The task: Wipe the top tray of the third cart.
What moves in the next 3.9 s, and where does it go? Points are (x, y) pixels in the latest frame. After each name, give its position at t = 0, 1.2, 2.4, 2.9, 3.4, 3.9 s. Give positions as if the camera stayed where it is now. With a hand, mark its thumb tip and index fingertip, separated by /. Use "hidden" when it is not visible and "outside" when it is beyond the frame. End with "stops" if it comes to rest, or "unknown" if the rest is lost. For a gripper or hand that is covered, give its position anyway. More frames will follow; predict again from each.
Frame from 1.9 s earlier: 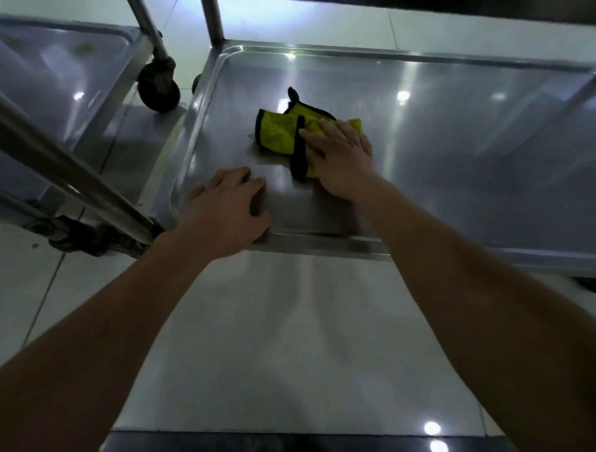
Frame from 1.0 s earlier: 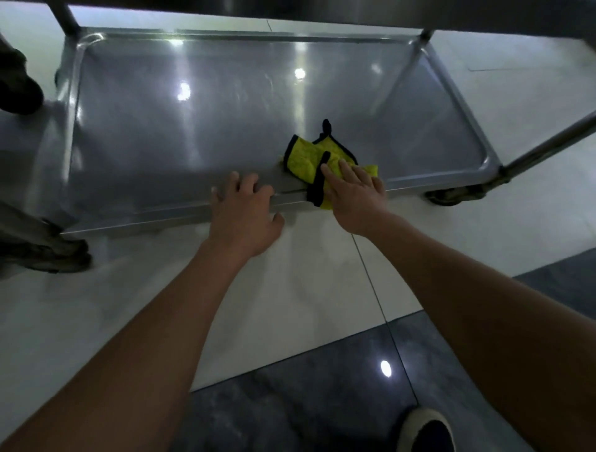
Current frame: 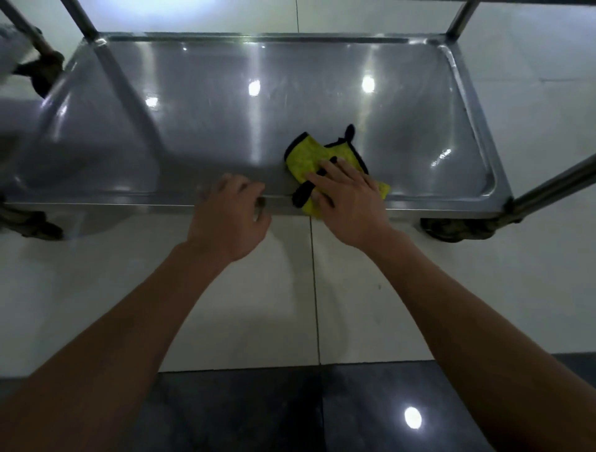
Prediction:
yellow cleaning cloth with black trim: (331, 170) (314, 143) (420, 131) (288, 121) (431, 109) (478, 155)
left hand: (264, 212)/(259, 193) (273, 188)/(270, 181) (280, 188)/(270, 170) (271, 182)/(269, 168) (318, 171)/(307, 169) (334, 182)/(305, 159)
right hand: (317, 192)/(310, 173) (298, 164)/(289, 144) (404, 149)/(409, 124) (281, 134)/(275, 114) (416, 119)/(416, 107) (466, 171)/(475, 148)

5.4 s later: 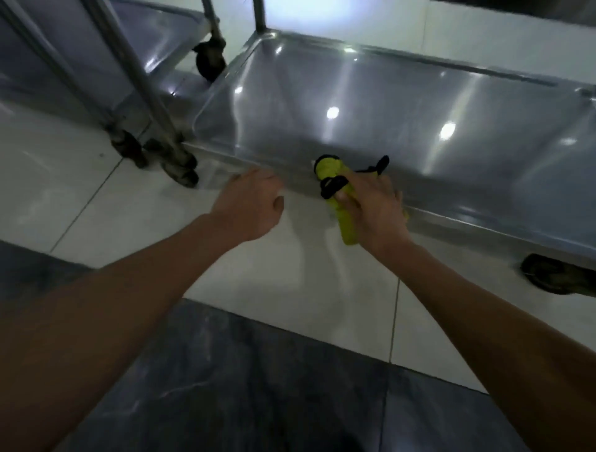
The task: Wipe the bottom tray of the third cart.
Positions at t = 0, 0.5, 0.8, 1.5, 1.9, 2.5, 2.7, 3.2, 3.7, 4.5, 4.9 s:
yellow cleaning cloth with black trim: (346, 193) (145, 239) outside hidden hidden hidden hidden hidden hidden hidden hidden
left hand: (279, 197)/(279, 182) (40, 261)/(56, 216) unknown
right hand: (344, 196)/(344, 175) (147, 217)/(151, 195) unknown

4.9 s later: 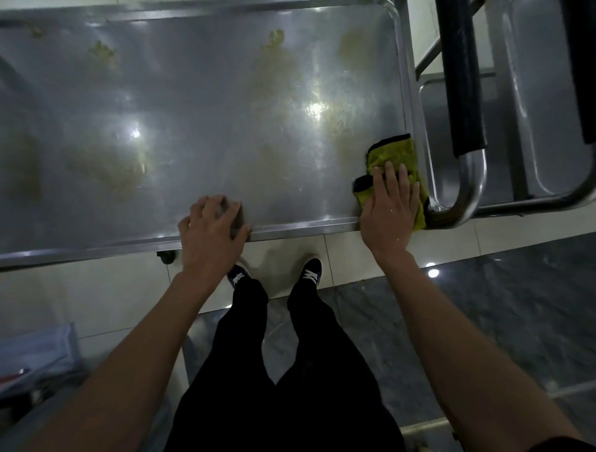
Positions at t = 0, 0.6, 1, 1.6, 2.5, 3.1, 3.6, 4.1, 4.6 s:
yellow cleaning cloth with black trim: (392, 179) (264, 179) (210, 181) (284, 174) (328, 139) (211, 122) (316, 107) (373, 102) (262, 79)
left hand: (247, 228)/(234, 207) (203, 232)/(190, 205) (182, 228)/(173, 206) (230, 189)/(232, 174) (200, 176)/(200, 160) (179, 168)/(186, 158) (234, 132)/(233, 133) (247, 131)/(246, 124) (177, 115)/(181, 119)
right hand: (374, 195)/(380, 170) (247, 203)/(251, 172) (194, 210)/(194, 180) (271, 195)/(271, 167) (311, 157)/(318, 128) (194, 145)/(198, 122) (302, 126)/(304, 102) (356, 120)/(362, 88) (245, 98)/(250, 74)

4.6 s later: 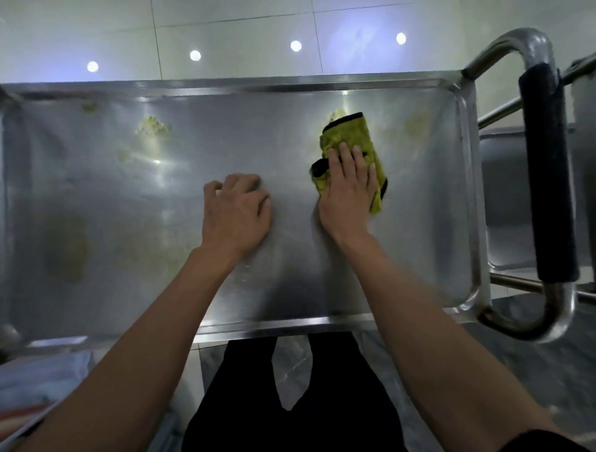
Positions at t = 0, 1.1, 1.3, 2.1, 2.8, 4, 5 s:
yellow cleaning cloth with black trim: (350, 162) (466, 140) (473, 137) (288, 96) (457, 90) (390, 213) (289, 194)
left hand: (263, 199)/(262, 199) (331, 177)/(321, 160) (319, 174)/(306, 152) (275, 170)/(268, 146) (311, 178)/(287, 158) (307, 184)/(295, 159) (173, 223)/(167, 200)
right hand: (331, 181)/(334, 153) (452, 147)/(454, 125) (458, 144)/(462, 122) (282, 122)/(265, 99) (444, 98)/(447, 74) (372, 225)/(378, 199) (272, 207)/(282, 175)

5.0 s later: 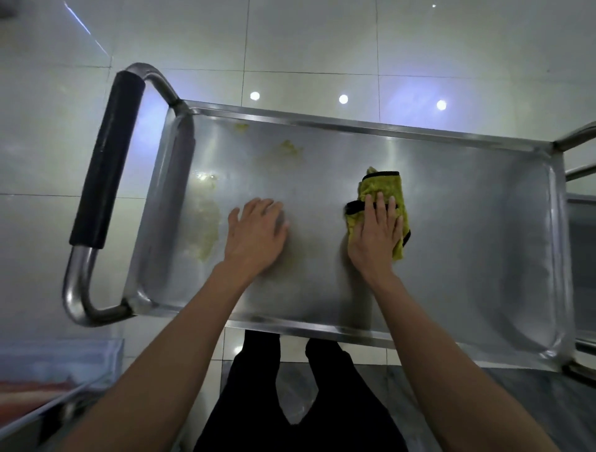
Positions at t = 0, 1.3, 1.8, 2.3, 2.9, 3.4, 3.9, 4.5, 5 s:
yellow cleaning cloth with black trim: (378, 213) (338, 162) (257, 141) (200, 134) (345, 170) (343, 181) (277, 189) (177, 195) (288, 209)
left hand: (283, 220)/(277, 202) (189, 175)/(174, 159) (186, 177)/(178, 164) (180, 177)/(168, 154) (259, 195)/(254, 174) (219, 219)/(206, 198) (169, 232)/(144, 200) (144, 228)/(136, 212) (234, 247)/(229, 230)
right hand: (363, 222)/(372, 197) (324, 163)/(337, 145) (241, 151)/(246, 129) (185, 146)/(183, 126) (334, 174)/(337, 153) (330, 185)/(332, 164) (264, 196)/(266, 173) (161, 220)/(153, 188) (276, 218)/(275, 196)

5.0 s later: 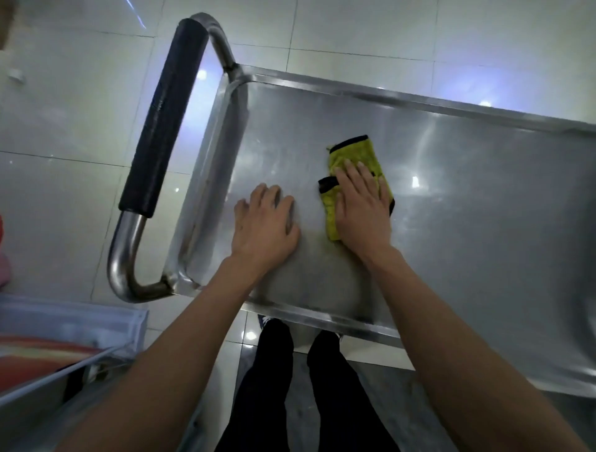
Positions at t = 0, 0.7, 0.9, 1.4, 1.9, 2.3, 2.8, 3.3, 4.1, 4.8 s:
yellow cleaning cloth with black trim: (355, 185) (455, 216) (420, 246) (332, 238) (242, 210) (231, 207) (210, 202) (371, 255) (416, 302) (326, 289)
left hand: (293, 222)/(287, 203) (323, 218)/(319, 201) (315, 217)/(317, 201) (225, 246)/(226, 228) (178, 245)/(175, 222) (169, 236)/(160, 216) (179, 237)/(169, 219) (301, 263)/(299, 248) (324, 286)/(329, 265) (234, 321)/(239, 310)
right hand: (341, 194)/(340, 170) (440, 222)/(445, 197) (403, 252)/(410, 225) (316, 245)/(324, 217) (225, 224)/(232, 194) (212, 222)/(218, 192) (190, 222)/(195, 194) (355, 264)/(358, 238) (397, 310)/(403, 280) (307, 300)/(314, 270)

